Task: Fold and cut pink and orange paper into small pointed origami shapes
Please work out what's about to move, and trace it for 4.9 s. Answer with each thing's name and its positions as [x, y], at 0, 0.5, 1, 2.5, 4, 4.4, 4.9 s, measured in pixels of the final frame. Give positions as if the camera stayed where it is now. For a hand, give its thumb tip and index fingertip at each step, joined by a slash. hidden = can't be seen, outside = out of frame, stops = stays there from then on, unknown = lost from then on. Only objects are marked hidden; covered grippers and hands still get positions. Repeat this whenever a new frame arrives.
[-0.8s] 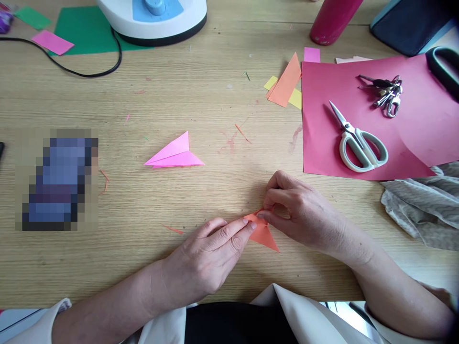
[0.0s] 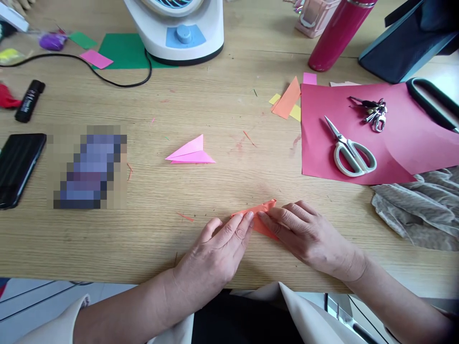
orange folded origami paper: [260, 216] [257, 217] [260, 217] [260, 161] [261, 171] [265, 169] [264, 174]
left hand: [237, 245]/[253, 225] [237, 251]/[248, 230] [234, 219]/[238, 219] [235, 167]/[239, 175] [242, 180]/[243, 185] [240, 173]/[238, 176] [232, 166]/[234, 167]
right hand: [278, 229]/[259, 219] [279, 230]/[259, 220] [271, 226]/[268, 202] [260, 167]/[260, 170] [254, 175]/[253, 181] [260, 170]/[260, 175] [255, 175]/[259, 179]

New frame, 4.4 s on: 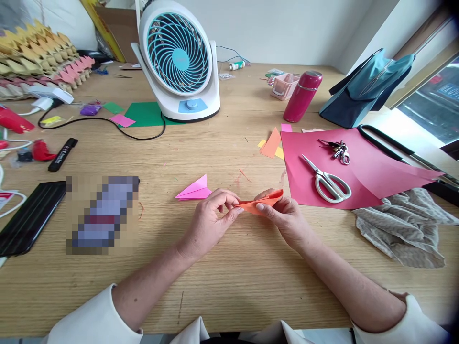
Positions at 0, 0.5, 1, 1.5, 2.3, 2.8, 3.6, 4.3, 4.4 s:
orange folded origami paper: [260, 203] [260, 207] [257, 215] [254, 225] [257, 234] [252, 229] [250, 226] [248, 226] [252, 223]
left hand: [240, 207]/[239, 210] [233, 201]/[235, 203] [237, 209]/[244, 211] [245, 213]/[252, 217] [251, 218]/[249, 223] [250, 216]/[245, 214] [250, 215]/[245, 221] [243, 209]/[239, 219] [241, 209]/[238, 217]
right hand: [256, 204]/[257, 207] [253, 208]/[256, 211] [252, 212]/[249, 214] [255, 216]/[255, 226] [253, 219]/[255, 227] [254, 217]/[252, 217] [255, 219]/[253, 220] [250, 222]/[250, 215] [246, 224]/[248, 218]

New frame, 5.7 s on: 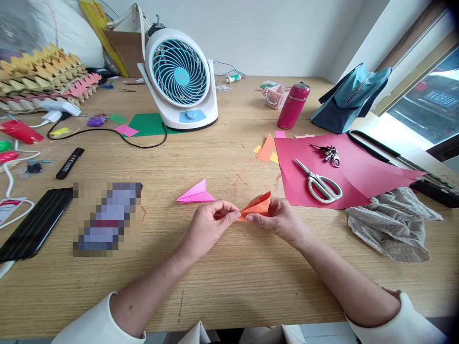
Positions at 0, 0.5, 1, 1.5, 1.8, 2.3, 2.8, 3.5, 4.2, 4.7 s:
orange folded origami paper: [256, 207] [255, 208] [248, 209] [243, 212] [240, 216] [240, 217] [239, 220] [237, 220] [254, 204] [252, 203]
left hand: [240, 213]/[238, 215] [241, 215]/[240, 216] [243, 217]/[238, 224] [240, 213]/[237, 209] [243, 213]/[239, 217] [240, 211]/[237, 219] [242, 213]/[237, 222] [238, 204]/[237, 201] [247, 219]/[242, 221] [242, 217]/[241, 213]
right hand: [247, 218]/[247, 216] [249, 214]/[249, 213] [246, 217]/[251, 220] [243, 217]/[250, 222] [239, 223]/[247, 228] [239, 221]/[245, 228] [240, 223]/[242, 230] [242, 218]/[252, 226] [245, 217]/[243, 216] [249, 212]/[248, 208]

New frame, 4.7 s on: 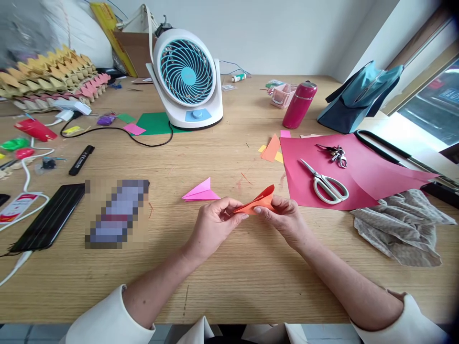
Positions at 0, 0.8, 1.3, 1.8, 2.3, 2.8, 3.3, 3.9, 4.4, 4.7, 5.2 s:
orange folded origami paper: [257, 202] [262, 201] [257, 200] [252, 205] [251, 206] [254, 211] [256, 214] [253, 210] [245, 212] stops
left hand: [247, 215]/[245, 211] [246, 213]/[248, 210] [244, 211]/[241, 215] [247, 213]/[241, 220] [249, 213]/[240, 222] [248, 215]/[240, 225] [247, 218]/[237, 227] [246, 215]/[238, 223] [239, 201]/[234, 205] [236, 198]/[234, 205] [242, 204]/[241, 211]
right hand: [254, 210]/[252, 206] [252, 212]/[250, 209] [260, 202]/[265, 210] [252, 210]/[257, 215] [258, 204]/[260, 207] [251, 211]/[251, 213] [272, 191]/[272, 197] [254, 207]/[260, 213] [249, 216]/[257, 220] [247, 217]/[260, 221] [246, 219]/[256, 220]

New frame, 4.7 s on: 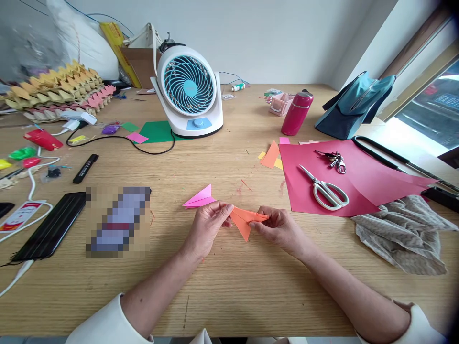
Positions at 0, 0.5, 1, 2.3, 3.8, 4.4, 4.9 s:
orange folded origami paper: [245, 220] [244, 218] [245, 219] [242, 213] [237, 214] [234, 208] [227, 203]
left hand: [237, 205]/[235, 212] [243, 211]/[242, 218] [245, 213]/[240, 224] [238, 207]/[237, 209] [246, 216]/[248, 217] [247, 216]/[244, 217] [238, 210]/[230, 212]
right hand: [248, 224]/[261, 228] [247, 227]/[258, 227] [247, 228]/[261, 228] [243, 229]/[252, 237] [247, 223]/[254, 230] [246, 223]/[253, 233] [253, 211]/[258, 225]

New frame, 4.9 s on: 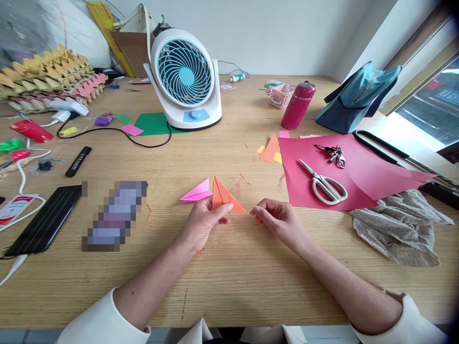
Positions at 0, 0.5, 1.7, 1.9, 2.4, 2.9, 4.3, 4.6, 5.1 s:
orange folded origami paper: [224, 198] [220, 193] [208, 189] [208, 190] [208, 190] [208, 191] [235, 207] [235, 217] [243, 217]
white-handled scissors: [322, 183] [319, 181] [248, 231] [248, 231] [249, 230] [249, 230] [307, 187] stops
left hand: [236, 204]/[228, 206] [230, 199]/[225, 202] [219, 192]/[219, 191] [220, 194]/[219, 194] [221, 195]/[222, 193] [220, 194]/[220, 192] [249, 218]/[248, 217] [233, 200]/[228, 208] [227, 196]/[224, 203]
right hand: [251, 206]/[256, 220] [322, 186]/[330, 192] [244, 239]/[251, 248] [243, 241]/[250, 248] [243, 239]/[252, 248] [242, 236]/[252, 247] [243, 222]/[248, 226] [246, 222]/[253, 230] [246, 220]/[258, 229]

